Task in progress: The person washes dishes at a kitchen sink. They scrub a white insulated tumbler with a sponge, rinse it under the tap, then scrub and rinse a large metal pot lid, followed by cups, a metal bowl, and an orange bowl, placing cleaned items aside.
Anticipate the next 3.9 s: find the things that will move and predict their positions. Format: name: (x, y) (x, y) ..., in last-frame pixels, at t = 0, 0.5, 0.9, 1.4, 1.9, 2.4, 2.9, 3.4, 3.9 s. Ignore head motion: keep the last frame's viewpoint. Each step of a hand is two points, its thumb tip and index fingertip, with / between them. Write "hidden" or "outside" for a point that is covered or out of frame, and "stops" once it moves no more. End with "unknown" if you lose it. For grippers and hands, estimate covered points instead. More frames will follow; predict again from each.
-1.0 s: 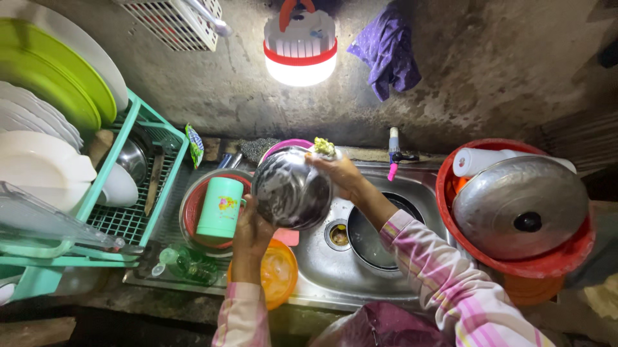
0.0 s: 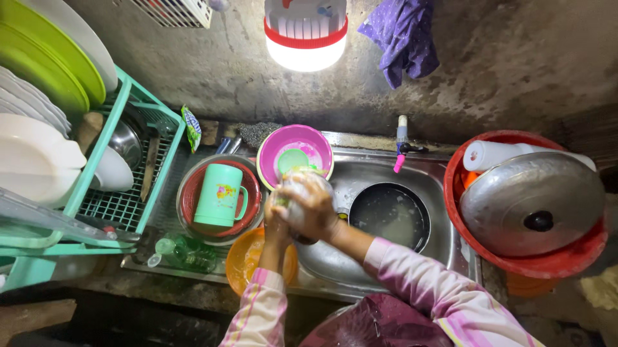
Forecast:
small metal bowl: (301, 205) (285, 181) (276, 143) (262, 141) stops
yellow-green sponge: (299, 176) (310, 182) (334, 177) (332, 178) (318, 200) (306, 183) (323, 206) (313, 193) (330, 204)
orange plastic bowl: (257, 262) (257, 262) (257, 262) (257, 262) (264, 264) (301, 230) (297, 193) (317, 229) (317, 209)
left hand: (273, 187)/(286, 181) (253, 175)/(264, 164) (283, 162)/(283, 155) (288, 203)/(277, 184) (295, 279)/(293, 271) (292, 206)/(298, 198) (261, 188)/(274, 180) (297, 208)/(303, 197) (293, 210)/(308, 200)
right hand: (286, 203)/(290, 189) (302, 205)/(308, 187) (337, 164)/(328, 161) (337, 159)/(323, 160) (321, 178)/(306, 184) (297, 183)/(300, 175) (309, 223)/(317, 200) (305, 185)/(300, 174) (325, 189)/(330, 182)

